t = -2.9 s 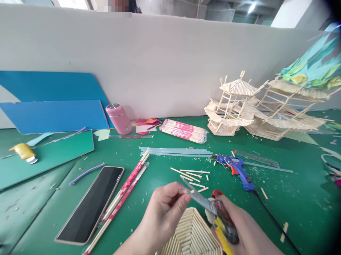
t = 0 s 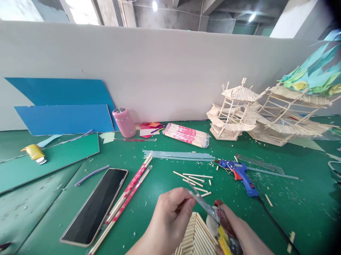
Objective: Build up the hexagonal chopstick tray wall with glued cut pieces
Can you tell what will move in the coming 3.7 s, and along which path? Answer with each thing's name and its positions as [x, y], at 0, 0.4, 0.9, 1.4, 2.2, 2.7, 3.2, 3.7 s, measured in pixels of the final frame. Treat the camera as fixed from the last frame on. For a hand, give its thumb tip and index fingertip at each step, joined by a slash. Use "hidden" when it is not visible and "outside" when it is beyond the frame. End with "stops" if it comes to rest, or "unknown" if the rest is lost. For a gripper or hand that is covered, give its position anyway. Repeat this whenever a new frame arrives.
scissors with yellow and red handles: [219, 223] [219, 225] [220, 227] [219, 221] [236, 193] [294, 206] [281, 213] [281, 213]
short cut chopstick piece: hidden hidden hidden [190, 198] [196, 197] [190, 186] [197, 194] [184, 203]
left hand: [196, 199]/[196, 214] [195, 198]/[195, 213] [192, 200]/[193, 216] [198, 201]/[198, 210] [200, 197]/[198, 207] [193, 188]/[194, 188] [196, 197]/[202, 201] [179, 209]/[185, 213]
right hand: [214, 244]/[210, 209] [215, 232]/[209, 214] [213, 235]/[206, 215] [221, 251]/[210, 209] [224, 207]/[222, 199] [290, 212]/[295, 207] unknown

